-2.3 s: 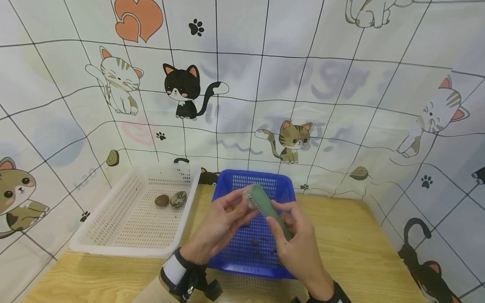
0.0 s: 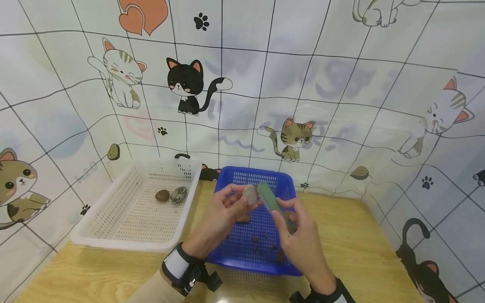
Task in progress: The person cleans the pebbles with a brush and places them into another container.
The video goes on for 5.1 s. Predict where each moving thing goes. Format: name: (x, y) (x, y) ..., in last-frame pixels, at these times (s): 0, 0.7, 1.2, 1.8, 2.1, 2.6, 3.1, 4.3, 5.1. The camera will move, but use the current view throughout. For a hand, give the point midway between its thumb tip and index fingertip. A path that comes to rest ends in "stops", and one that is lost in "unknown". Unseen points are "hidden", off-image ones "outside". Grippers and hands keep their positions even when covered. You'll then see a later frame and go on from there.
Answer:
green scrub brush: (276, 208) (275, 209) (277, 207) (277, 208) (273, 211) (277, 208) (274, 211) (295, 201) (292, 203)
light gray pebble: (250, 194) (248, 193) (252, 197) (253, 199) (250, 197) (255, 199) (258, 206) (218, 187) hidden
left hand: (253, 195) (252, 192) (255, 195) (257, 197) (255, 196) (258, 199) (262, 204) (222, 181) (172, 192)
right hand: (277, 210) (277, 210) (278, 209) (277, 209) (275, 215) (280, 213) (276, 214) (297, 201) (294, 201)

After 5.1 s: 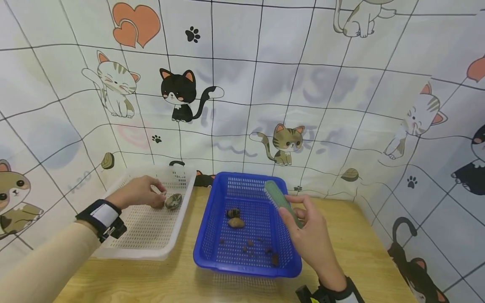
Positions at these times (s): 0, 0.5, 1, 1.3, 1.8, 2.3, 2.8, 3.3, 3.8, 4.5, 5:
green scrub brush: (283, 205) (286, 202) (287, 202) (287, 202) (291, 200) (293, 199) (293, 199) (294, 199) (293, 199) (282, 203) (268, 211)
tan pebble: (236, 222) (236, 222) (236, 222) (236, 222) (236, 222) (239, 223) (241, 223) (252, 204) (264, 197) (250, 197) (248, 198)
left hand: (166, 198) (156, 221) (164, 202) (199, 191) (247, 220) (246, 224) (245, 224) (253, 213) (265, 196) (253, 194) (252, 197)
right hand: (285, 203) (288, 202) (288, 202) (288, 201) (292, 200) (294, 198) (295, 199) (296, 199) (295, 198) (283, 203) (269, 211)

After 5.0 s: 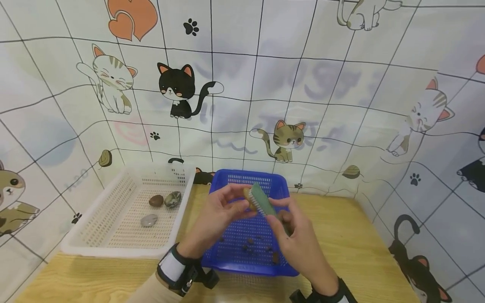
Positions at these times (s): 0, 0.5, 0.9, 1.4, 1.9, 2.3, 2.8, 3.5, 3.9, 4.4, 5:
tan pebble: (250, 198) (254, 207) (247, 196) (255, 212) (247, 203) (254, 207) (252, 213) (252, 213) (246, 200) (252, 207) (256, 218)
left hand: (253, 196) (259, 200) (253, 195) (259, 204) (255, 200) (258, 201) (258, 203) (258, 202) (253, 195) (259, 201) (260, 209)

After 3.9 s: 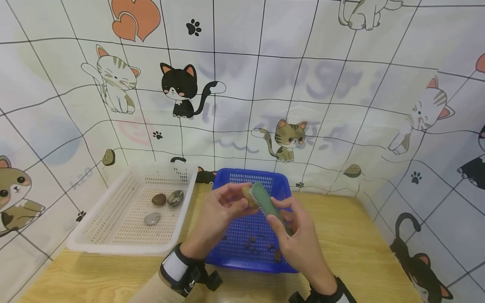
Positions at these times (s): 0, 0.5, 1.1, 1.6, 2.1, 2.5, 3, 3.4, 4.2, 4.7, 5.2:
green scrub brush: (271, 209) (273, 208) (270, 211) (270, 211) (272, 210) (272, 210) (272, 210) (274, 212) (272, 212) (277, 209) (281, 206)
tan pebble: (249, 197) (254, 203) (258, 215) (248, 197) (260, 216) (252, 201) (260, 215) (252, 201) (255, 205) (265, 218) (253, 199)
left hand: (255, 193) (260, 199) (262, 207) (254, 195) (263, 209) (258, 198) (263, 207) (257, 198) (259, 199) (268, 210) (257, 197)
right hand: (274, 214) (276, 213) (273, 216) (273, 216) (276, 215) (275, 215) (275, 216) (276, 217) (274, 215) (279, 211) (283, 207)

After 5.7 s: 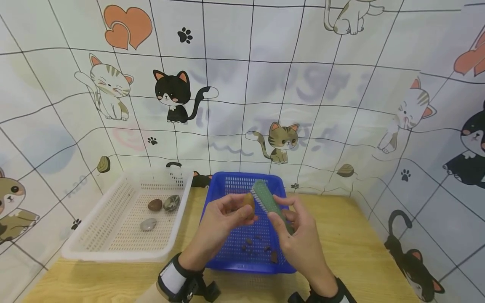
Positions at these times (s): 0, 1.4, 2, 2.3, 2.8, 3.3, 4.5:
green scrub brush: (273, 207) (266, 212) (266, 210) (263, 215) (267, 212) (260, 216) (261, 214)
right hand: (275, 209) (268, 215) (270, 214) (266, 220) (271, 216) (265, 220) (262, 218)

